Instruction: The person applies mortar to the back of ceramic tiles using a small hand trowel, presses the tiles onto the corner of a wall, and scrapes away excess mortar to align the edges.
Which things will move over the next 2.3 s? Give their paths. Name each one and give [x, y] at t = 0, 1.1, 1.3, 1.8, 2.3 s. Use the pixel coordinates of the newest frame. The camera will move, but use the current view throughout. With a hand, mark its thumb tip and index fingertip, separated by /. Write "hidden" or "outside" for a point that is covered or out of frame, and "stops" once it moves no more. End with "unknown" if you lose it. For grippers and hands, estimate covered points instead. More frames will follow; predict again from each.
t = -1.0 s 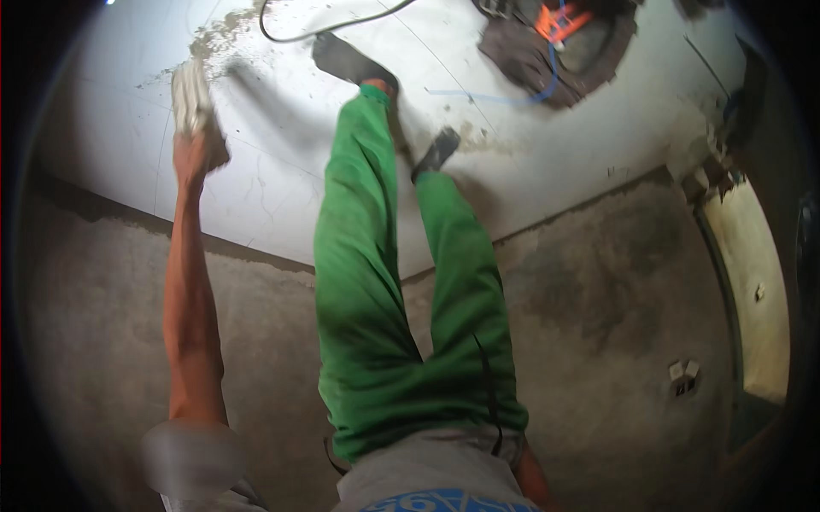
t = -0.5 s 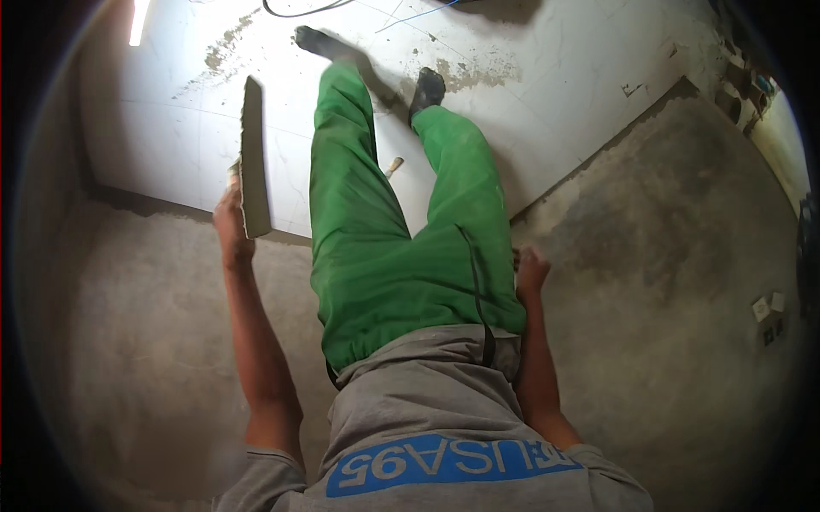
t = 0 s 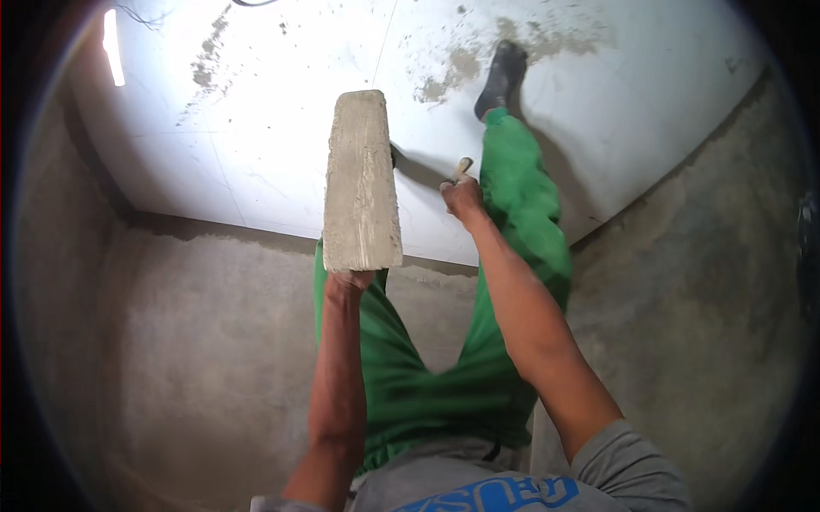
large mortar-covered rectangular trowel: [361, 182] [334, 180] [328, 181] [286, 211] [178, 313]
small wooden-handled putty knife: [459, 172] [473, 171] [448, 158] [385, 204] [224, 344]
left hand: [344, 236]/[357, 205] [289, 233]/[305, 213] [294, 226]/[310, 207] [266, 250]/[290, 219] [185, 331]/[190, 310]
right hand: [446, 180]/[454, 180] [455, 175]/[460, 182] [436, 168]/[444, 172] [334, 214]/[349, 191] [263, 380]/[262, 364]

